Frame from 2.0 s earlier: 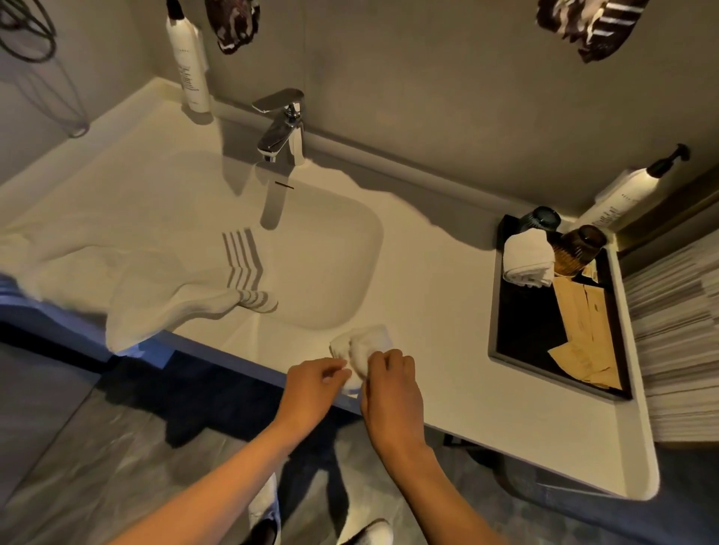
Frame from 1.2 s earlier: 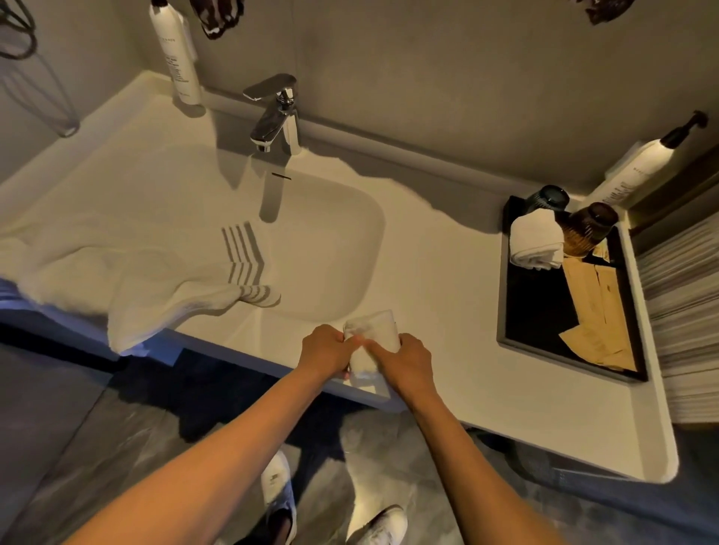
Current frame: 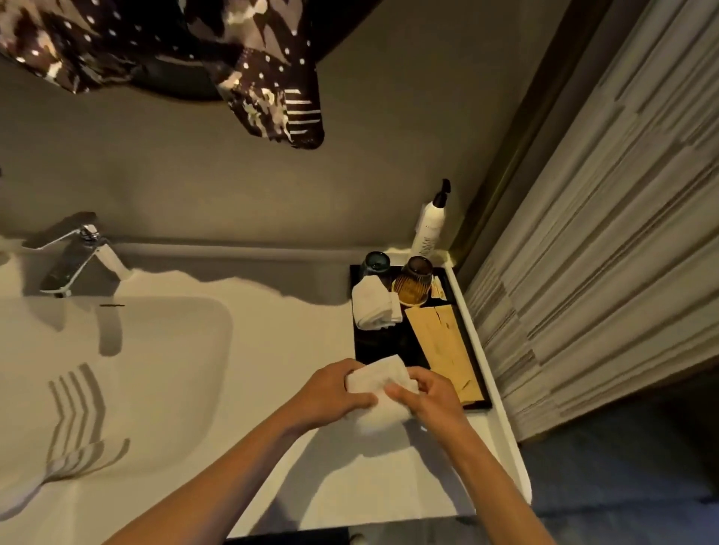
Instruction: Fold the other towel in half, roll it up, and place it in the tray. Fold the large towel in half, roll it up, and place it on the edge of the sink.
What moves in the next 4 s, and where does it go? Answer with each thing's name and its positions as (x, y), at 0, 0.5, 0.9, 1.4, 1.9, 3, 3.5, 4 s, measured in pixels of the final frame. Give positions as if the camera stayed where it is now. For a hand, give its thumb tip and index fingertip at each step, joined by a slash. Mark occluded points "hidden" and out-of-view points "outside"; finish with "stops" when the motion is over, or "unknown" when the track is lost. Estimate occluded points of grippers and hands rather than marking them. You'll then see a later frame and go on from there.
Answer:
small white towel: (380, 392) (391, 335) (384, 325) (383, 338) (381, 341) (387, 364) stops
large white towel with gray stripes: (51, 449) (51, 449) (51, 449) (51, 449) (51, 449) (51, 449) (51, 449) outside
left hand: (378, 399)/(370, 377) (381, 340)/(377, 323) (381, 327)/(358, 310) (384, 337)/(371, 336) (380, 337)/(360, 321) (317, 388)/(318, 389) (66, 471)/(78, 470) outside
right hand: (386, 392)/(389, 383) (391, 343)/(394, 324) (391, 329)/(411, 318) (391, 350)/(395, 324) (394, 332)/(403, 345) (404, 338)/(398, 328) (124, 428)/(99, 438) outside

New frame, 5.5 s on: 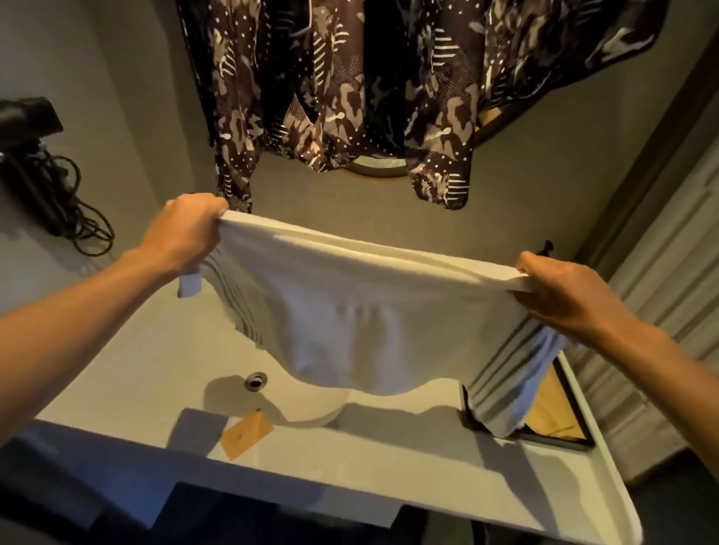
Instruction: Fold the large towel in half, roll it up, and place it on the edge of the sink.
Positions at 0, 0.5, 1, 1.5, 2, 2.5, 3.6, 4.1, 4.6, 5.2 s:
large white towel with gray stripes: (365, 320) (323, 404) (320, 471) (325, 460) (333, 444) (361, 445) (315, 408) hidden hidden (323, 435)
left hand: (204, 224)/(210, 226) (158, 373)/(187, 374) (98, 500)/(145, 475) (109, 436)/(139, 428) (197, 355)/(194, 351) (214, 376)/(179, 398) unknown
right hand: (515, 296)/(525, 285) (468, 458)/(467, 443) (478, 517)/(465, 484) (487, 475)/(476, 475) (458, 401)/(467, 409) (464, 438)/(464, 474) (479, 444)/(481, 441) unknown

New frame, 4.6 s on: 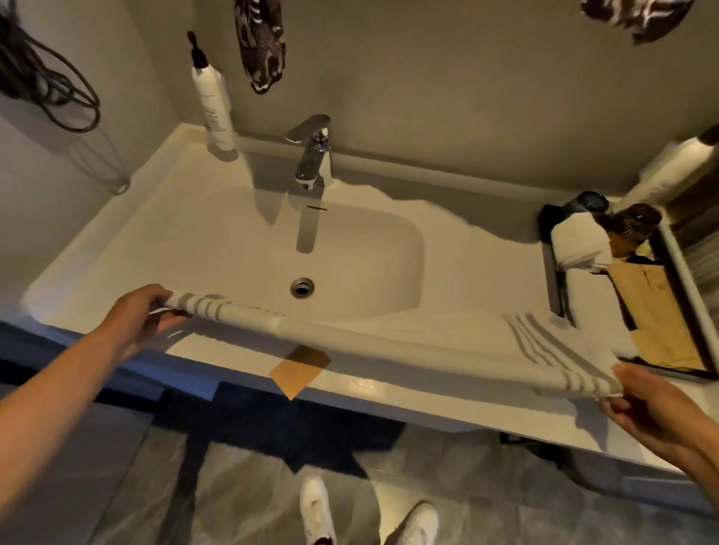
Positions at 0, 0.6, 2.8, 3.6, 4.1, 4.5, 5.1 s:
large white towel with gray stripes: hidden (391, 356) (537, 357) (509, 389) (500, 369) (532, 379) (513, 371)

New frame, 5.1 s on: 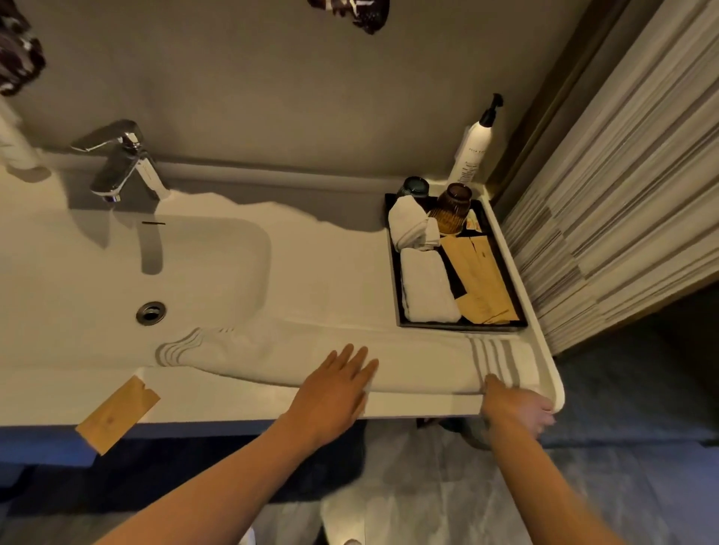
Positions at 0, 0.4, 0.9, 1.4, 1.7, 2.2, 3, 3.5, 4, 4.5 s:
large white towel with gray stripes: (354, 356) (360, 359) (413, 366) (325, 349) (318, 346) (313, 342) (352, 361) (348, 360) (293, 347) (284, 348)
left hand: (359, 397)/(365, 373) (369, 389)/(380, 356) (371, 389)/(372, 360) (194, 321)/(249, 323) (251, 308)/(224, 295) (261, 312)/(238, 319) (280, 370)/(279, 331) (265, 402)/(300, 363) (272, 386)/(264, 346) (258, 337)/(271, 324)
right hand: (489, 377)/(541, 404) (482, 367)/(498, 373) (538, 312)/(561, 298) (239, 331)/(254, 323) (248, 354)/(244, 351) (363, 354)/(386, 356) (412, 366)/(434, 369) (415, 363)/(439, 351) (233, 324)/(259, 307) (255, 372)/(239, 354)

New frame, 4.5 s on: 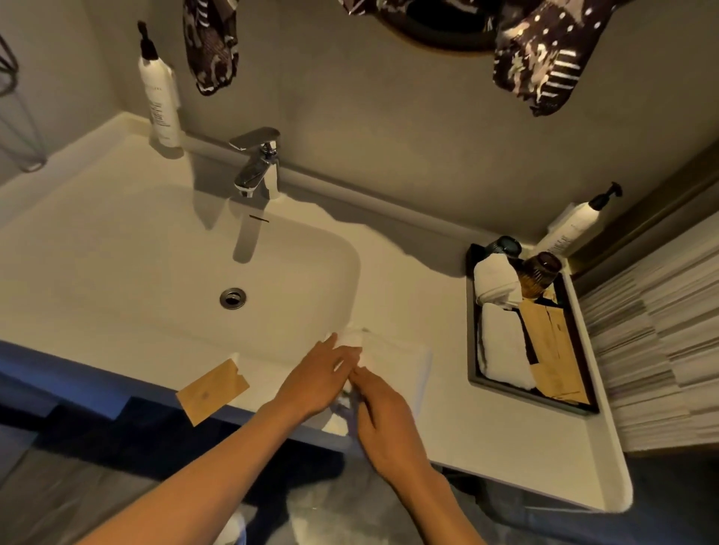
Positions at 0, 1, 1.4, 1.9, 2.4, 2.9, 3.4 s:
large white towel with gray stripes: (380, 373) (376, 384) (436, 374) (424, 322) (373, 225) (340, 205) (346, 215)
left hand: (354, 355)/(362, 344) (358, 369)/(322, 354) (423, 380)/(401, 375) (430, 346)/(415, 308) (342, 242)/(346, 213) (300, 211)/(321, 197) (328, 196)/(317, 208)
right hand: (358, 391)/(343, 368) (391, 382)/(405, 386) (463, 374)/(450, 362) (440, 334)/(448, 335) (387, 240)/(391, 228) (369, 219)/(365, 204) (369, 204)/(382, 224)

